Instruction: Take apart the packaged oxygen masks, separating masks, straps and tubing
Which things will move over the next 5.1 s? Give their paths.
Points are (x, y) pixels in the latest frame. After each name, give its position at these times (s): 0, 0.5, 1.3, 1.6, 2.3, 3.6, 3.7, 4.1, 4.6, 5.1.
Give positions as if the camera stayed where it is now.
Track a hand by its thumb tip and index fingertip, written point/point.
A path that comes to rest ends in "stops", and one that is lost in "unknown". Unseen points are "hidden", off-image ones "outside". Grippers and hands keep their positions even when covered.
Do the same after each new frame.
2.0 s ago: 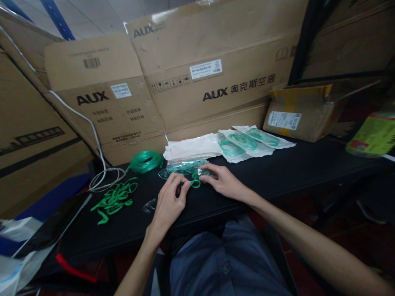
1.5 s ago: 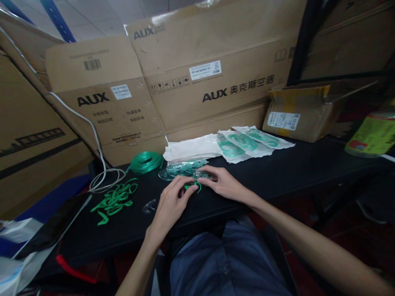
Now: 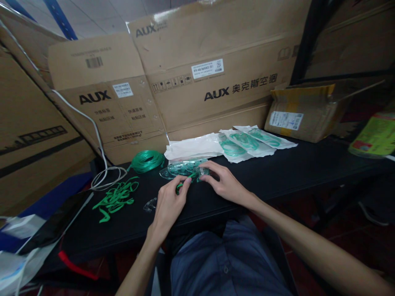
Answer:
clear green oxygen mask: (204, 173) (201, 176) (199, 177) (199, 176) (198, 176) (205, 170) (204, 171) (203, 175) (199, 179) (198, 181)
green elastic strap: (185, 183) (186, 184) (188, 183) (188, 185) (186, 187) (112, 193) (111, 194) hidden hidden hidden
small metal nose clip: (201, 172) hidden hidden hidden hidden (202, 168) (201, 168) (198, 174) (193, 181) (192, 178)
left hand: (190, 181)/(191, 184) (188, 185)/(193, 185) (192, 186)/(192, 191) (193, 187)/(190, 196) (194, 184)/(192, 188) (114, 186)/(111, 189) (114, 190)/(111, 192) (147, 181)/(148, 186) (192, 177)/(197, 178) (192, 180)/(197, 178)
right hand: (200, 177)/(196, 172) (200, 181)/(196, 177) (196, 186)/(193, 179) (198, 181)/(195, 177) (199, 184)/(197, 179) (201, 175)/(199, 167) (201, 175)/(199, 167) (199, 180)/(194, 172) (200, 184)/(192, 172) (197, 182)/(190, 175)

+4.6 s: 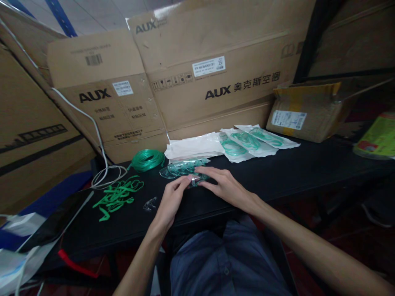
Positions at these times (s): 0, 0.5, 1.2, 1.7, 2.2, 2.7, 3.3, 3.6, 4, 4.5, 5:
small metal nose clip: (193, 181) (192, 178) (190, 180) (191, 180) (194, 181) (195, 177) (195, 178) (194, 179) (192, 185) (183, 185) (186, 184)
left hand: (192, 177)/(198, 178) (192, 180)/(197, 178) (190, 179)/(195, 179) (191, 182)/(193, 179) (196, 185)/(194, 180) (197, 185)/(197, 183) (197, 184)/(197, 182) (194, 184)/(192, 181) (196, 192)/(197, 179) (187, 188)/(187, 179) (188, 190)/(189, 179)
right hand: (200, 184)/(192, 171) (197, 182)/(190, 175) (195, 181)/(191, 176) (196, 181)/(191, 177) (198, 181)/(193, 180) (199, 178)/(195, 175) (198, 178)/(194, 176) (198, 178)/(193, 177) (196, 180)/(192, 182) (193, 188)/(189, 177) (193, 184)/(194, 182)

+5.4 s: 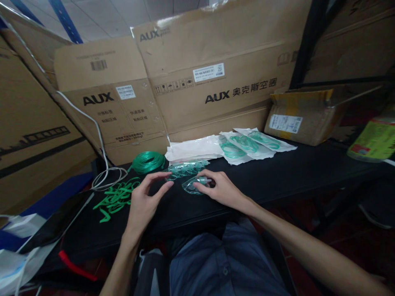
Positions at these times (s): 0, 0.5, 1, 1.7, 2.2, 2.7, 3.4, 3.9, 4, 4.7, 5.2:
clear green oxygen mask: (195, 185) (195, 186) (194, 186) (200, 161) (201, 161) (200, 163) (199, 164) (200, 162) (202, 164) hidden hidden
small metal nose clip: (170, 178) (164, 198) (156, 202) hidden hidden hidden hidden hidden hidden hidden hidden
white and clear packaging pouch: (267, 141) (267, 141) (267, 141) (267, 141) (267, 141) (267, 141) (267, 141) (267, 141) (267, 141) (265, 128) (263, 115)
left hand: (171, 183)/(168, 176) (165, 207)/(165, 203) (162, 208)/(159, 194) (190, 169)/(192, 163) (194, 167)/(196, 163) (194, 167)/(196, 163) (194, 167)/(196, 162) (194, 164)/(195, 160) (194, 163)/(195, 160) (192, 163)/(195, 163) (199, 158)/(204, 157)
right hand: (195, 185)/(195, 182) (194, 185)/(195, 183) (194, 187)/(194, 182) (206, 159)/(203, 153) (208, 159)/(206, 154) (208, 166)/(203, 161) (207, 164)/(201, 158) (213, 154)/(206, 154) (222, 145)/(216, 145) unknown

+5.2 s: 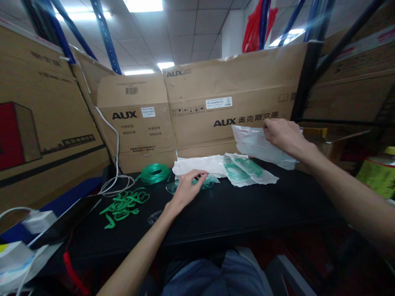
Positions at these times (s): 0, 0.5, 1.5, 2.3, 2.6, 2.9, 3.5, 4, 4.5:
white and clear packaging pouch: (265, 144) (205, 152) (191, 154) (196, 157) (195, 159) (189, 156) (194, 162) (200, 162) (203, 164)
coiled green tubing: hidden (209, 152) (201, 156) (207, 160) (211, 160) (223, 150) (260, 138) (291, 77) (293, 104)
clear green oxygen mask: hidden hidden (188, 151) (194, 154) (194, 156) (196, 157) (230, 157) (230, 127) (246, 163)
green elastic strap: hidden hidden (188, 150) (193, 153) (193, 155) (194, 157) (226, 165) (229, 151) (259, 196)
left hand: (207, 175)/(210, 176) (198, 148)/(207, 152) (187, 162)/(187, 160) (185, 154)/(189, 156) (177, 155)/(183, 157) (167, 157)/(173, 157) (181, 161)/(182, 161) (185, 158)/(186, 169) (197, 170)/(195, 167)
right hand: (267, 129)/(266, 130) (213, 156)/(210, 158) (215, 161)/(216, 158) (216, 161)/(219, 162) (219, 158)/(222, 159) (233, 147)/(236, 153) (270, 144)/(267, 149) (304, 91)/(302, 98) (311, 109)/(316, 116)

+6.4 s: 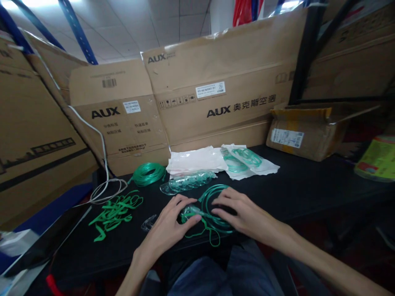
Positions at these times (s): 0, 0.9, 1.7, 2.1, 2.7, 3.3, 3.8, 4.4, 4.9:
coiled green tubing: (218, 208) (219, 198) (216, 197) (216, 197) (222, 194) (228, 196) (229, 198) (228, 200) (226, 209)
clear green oxygen mask: (189, 214) (190, 209) (189, 208) (183, 205) (181, 206) stops
green elastic strap: (207, 232) (215, 228) (211, 220) (190, 197) (187, 185) (184, 192) stops
left hand: (198, 216)/(199, 203) (195, 215)/(199, 210) (194, 214)/(198, 209) (187, 211)/(192, 205) (192, 201)/(200, 195) (199, 202)/(208, 202) (212, 207)/(219, 208) (227, 229)/(233, 211) (225, 227)/(234, 221)
right hand: (214, 211)/(210, 209) (208, 220)/(207, 222) (205, 214)/(210, 220) (210, 206)/(210, 214) (223, 210)/(218, 213) (234, 213)/(225, 215) (236, 214)/(228, 215) (237, 229)/(231, 217) (254, 244)/(240, 228)

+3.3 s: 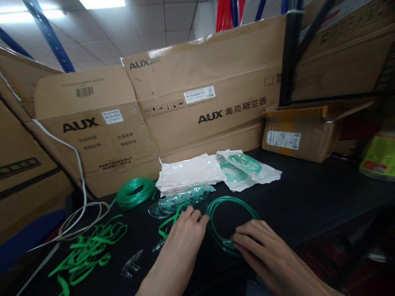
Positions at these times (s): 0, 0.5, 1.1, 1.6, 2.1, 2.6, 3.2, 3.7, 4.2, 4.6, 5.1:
coiled green tubing: (233, 224) (234, 226) (233, 229) (233, 241) (176, 167) (136, 187) (131, 189) stops
clear green oxygen mask: (162, 243) (162, 243) (162, 243) (162, 243) (162, 243) (162, 243) (173, 241) (190, 216) (206, 220) (207, 225) (209, 225)
green elastic strap: (172, 221) (172, 221) (172, 221) (172, 221) (172, 221) (172, 221) (176, 221) (187, 228) (189, 229) (196, 230) (196, 234)
left hand: (196, 227)/(208, 224) (213, 234)/(222, 234) (236, 265)/(239, 238) (232, 264)/(243, 253) (167, 180)/(175, 171) (132, 191)/(133, 193) (167, 242)/(170, 222) (190, 236)/(183, 208) (181, 225)/(184, 213) (196, 239)/(201, 222) (192, 241)/(197, 246)
right hand: (243, 243)/(231, 246) (245, 244)/(235, 247) (249, 268)/(240, 251) (272, 284)/(253, 263) (276, 216)/(264, 201) (270, 214)/(258, 202) (202, 243)/(190, 226) (194, 225)/(194, 215) (212, 222)/(210, 210) (208, 233)/(204, 221) (209, 240)/(210, 221)

